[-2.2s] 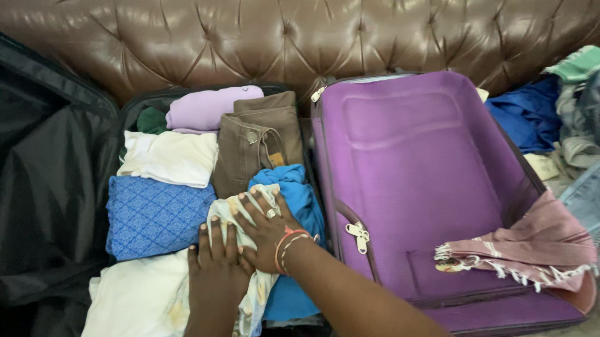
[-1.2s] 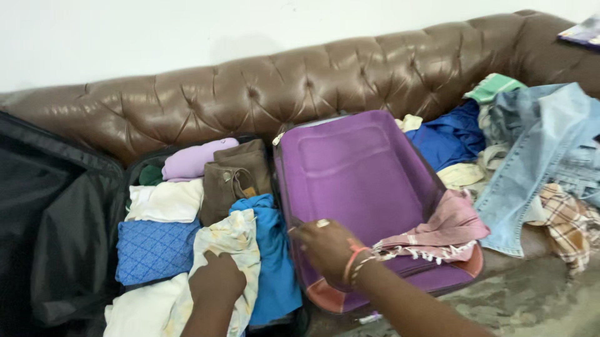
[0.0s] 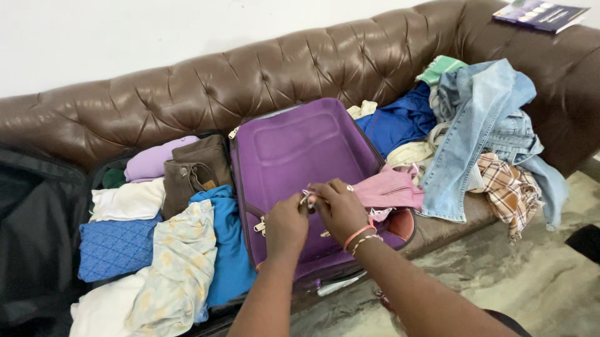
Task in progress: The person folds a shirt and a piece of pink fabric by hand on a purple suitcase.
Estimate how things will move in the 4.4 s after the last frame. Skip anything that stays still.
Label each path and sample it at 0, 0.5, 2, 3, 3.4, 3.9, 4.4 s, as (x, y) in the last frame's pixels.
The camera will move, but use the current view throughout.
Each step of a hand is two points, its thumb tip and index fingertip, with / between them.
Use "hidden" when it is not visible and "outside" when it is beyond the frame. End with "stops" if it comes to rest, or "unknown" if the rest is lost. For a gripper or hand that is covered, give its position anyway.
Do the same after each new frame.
pink fringed cloth with white stripes: (380, 192) (394, 192) (319, 163) (302, 208) (301, 204) (302, 183) (287, 134)
left hand: (306, 200)/(305, 201) (287, 192)/(289, 196) (228, 134)/(225, 137) (199, 159)/(175, 174) (174, 195)/(177, 190) (185, 168)/(227, 194) (192, 110)/(226, 133)
right hand: (315, 200)/(312, 187) (342, 187)/(337, 179) (373, 148)/(371, 126) (396, 139)/(387, 121) (419, 136)/(422, 133) (387, 123)/(366, 155) (354, 63)/(334, 100)

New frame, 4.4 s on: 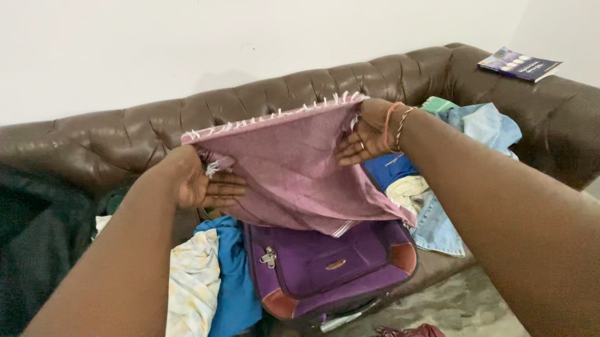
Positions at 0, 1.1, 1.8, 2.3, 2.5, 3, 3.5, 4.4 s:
pink fringed cloth with white stripes: (292, 168) (287, 177) (291, 184) stops
left hand: (206, 146)/(236, 166) (247, 235)/(234, 217) (255, 241)/(237, 220) (253, 231)/(226, 219) (254, 236)/(230, 219) (248, 235)/(240, 229) (251, 231)/(225, 229) (240, 242)/(233, 236)
right hand: (353, 106)/(335, 137) (377, 197)/(368, 175) (376, 205)/(360, 180) (384, 200)/(378, 167) (388, 199)/(378, 167) (378, 198)/(371, 173) (371, 190)/(366, 180) (367, 195)/(372, 189)

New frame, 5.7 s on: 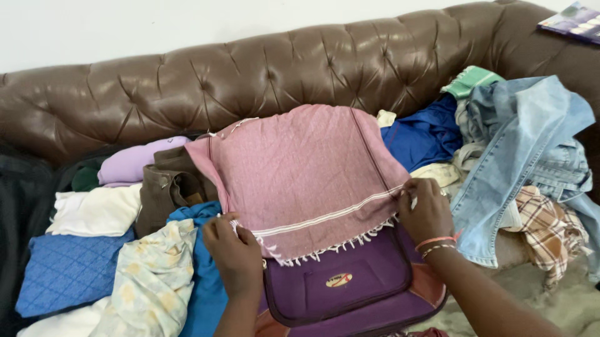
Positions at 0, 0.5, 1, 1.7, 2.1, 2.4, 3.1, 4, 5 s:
pink fringed cloth with white stripes: (300, 180) (293, 179) (266, 169) (264, 165) (264, 164) (266, 161) (280, 161) (291, 168) (311, 186)
left hand: (241, 228)/(235, 216) (231, 228)/(223, 226) (236, 230)/(226, 219) (254, 233)/(249, 224) (249, 231)/(247, 217) (270, 224)/(268, 209) (287, 209)/(283, 197) (324, 248)/(333, 231) (361, 257)/(354, 239)
right hand: (405, 191)/(410, 184) (390, 181)/(406, 161) (270, 220)/(273, 193) (275, 225)/(276, 203) (289, 211)/(294, 193) (288, 213)/(285, 201) (295, 216)/(293, 201) (338, 259)/(336, 256) (406, 243)/(419, 237)

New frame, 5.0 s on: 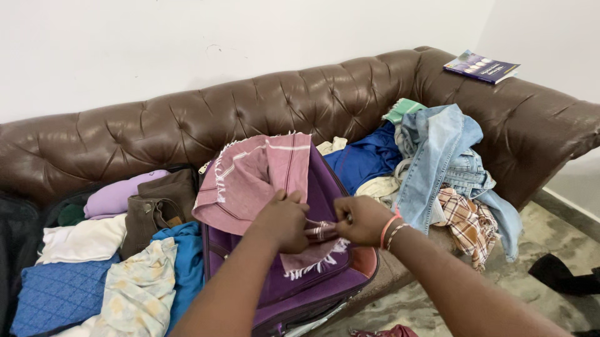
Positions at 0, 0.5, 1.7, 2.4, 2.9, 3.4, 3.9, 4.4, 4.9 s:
pink fringed cloth with white stripes: (264, 190) (315, 214) (269, 158) (237, 127) (262, 198) (264, 208) (262, 206) (257, 206) (263, 207)
left hand: (306, 241)/(302, 229) (249, 207)/(242, 196) (152, 158)/(142, 157) (115, 123)/(102, 122) (171, 254)/(163, 251) (185, 235)/(175, 232) (217, 236)/(194, 225) (232, 231)/(223, 207) (231, 235)/(213, 211)
right hand: (339, 226)/(348, 221) (375, 170)/(385, 171) (391, 99)/(394, 101) (361, 75)/(356, 74) (365, 188)/(366, 191) (340, 201)/(339, 192) (334, 213)/(328, 191) (329, 204)/(338, 181) (339, 198)/(355, 191)

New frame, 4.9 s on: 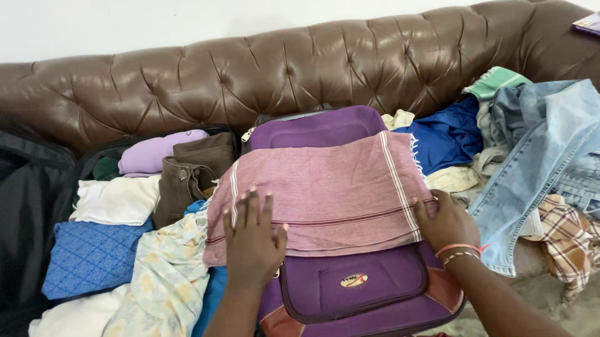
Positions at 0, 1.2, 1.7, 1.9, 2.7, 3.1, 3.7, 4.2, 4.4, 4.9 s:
pink fringed cloth with white stripes: (319, 197) (331, 202) (333, 203) (332, 203) (327, 201) (290, 198) (285, 204) (292, 203) (300, 199) (299, 206)
left hand: (280, 226)/(262, 194) (259, 217)/(240, 203) (262, 212)/(238, 204) (237, 197)/(232, 208) (281, 213)/(262, 190) (281, 220)/(262, 192) (288, 228)/(264, 195) (284, 225)/(259, 194) (282, 223)/(253, 190) (281, 217)/(255, 202)
right hand: (416, 198)/(436, 190) (431, 194)/(436, 183) (425, 196)/(444, 180) (425, 196)/(444, 182) (414, 173)/(437, 148) (290, 197)/(295, 168) (322, 187)/(329, 169) (333, 184)/(344, 176) (359, 179)/(366, 172) (348, 201)/(365, 195)

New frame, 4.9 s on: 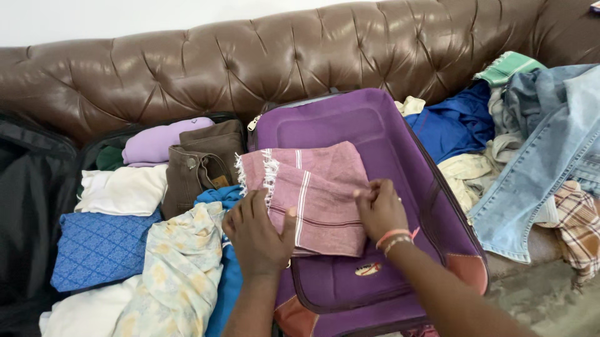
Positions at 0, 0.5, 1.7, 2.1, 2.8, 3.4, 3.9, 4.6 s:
pink fringed cloth with white stripes: (307, 198) (311, 203) (300, 217) (303, 219) (305, 216) (315, 193) (344, 222) (331, 157)
left hand: (290, 210)/(263, 194) (275, 225)/(257, 223) (279, 259)/(255, 237) (323, 285)/(309, 244) (302, 273)/(298, 252) (278, 222)/(271, 221) (263, 203)/(267, 188) (271, 208)/(281, 183)
right hand: (358, 192)/(374, 187) (355, 233)/(371, 222) (356, 260)/(357, 248) (367, 262)/(369, 240) (380, 251)/(373, 232) (391, 183)/(374, 184) (414, 143)/(403, 145) (416, 167)/(409, 163)

